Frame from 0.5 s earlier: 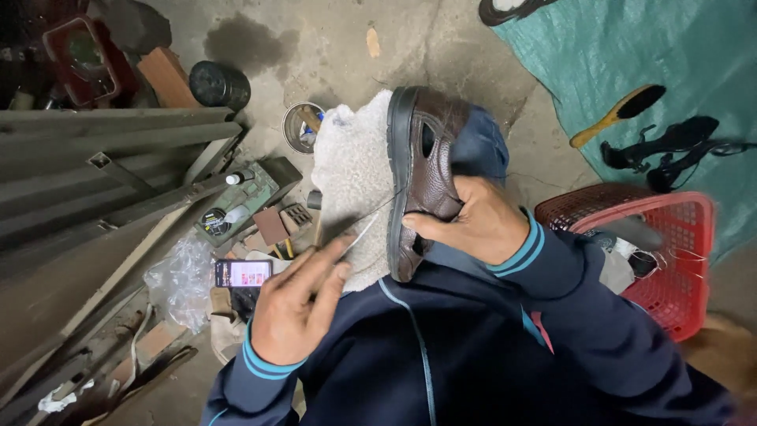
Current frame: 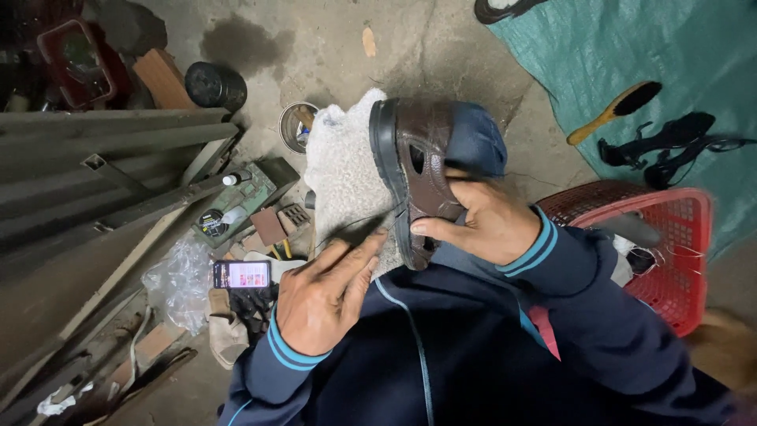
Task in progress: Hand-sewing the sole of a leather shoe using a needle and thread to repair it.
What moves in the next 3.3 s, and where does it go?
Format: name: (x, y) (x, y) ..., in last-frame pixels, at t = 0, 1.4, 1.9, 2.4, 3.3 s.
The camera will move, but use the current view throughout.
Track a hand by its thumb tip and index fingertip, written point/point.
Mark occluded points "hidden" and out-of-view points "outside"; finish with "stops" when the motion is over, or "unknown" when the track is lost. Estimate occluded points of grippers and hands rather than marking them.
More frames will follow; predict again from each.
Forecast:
brown leather shoe: (419, 180) (411, 180) (410, 178) (405, 178) (399, 176)
sewing awl needle: (384, 226) (380, 217) (382, 209) (379, 209) hidden
left hand: (369, 263)/(380, 233) (364, 255)/(374, 221) (360, 250)/(375, 216) (355, 241)/(377, 221) (360, 224)/(380, 191)
right hand: (417, 224)/(417, 195) (415, 213)/(412, 192) (413, 204)/(412, 156) (409, 207)/(405, 166) (400, 201)/(400, 179)

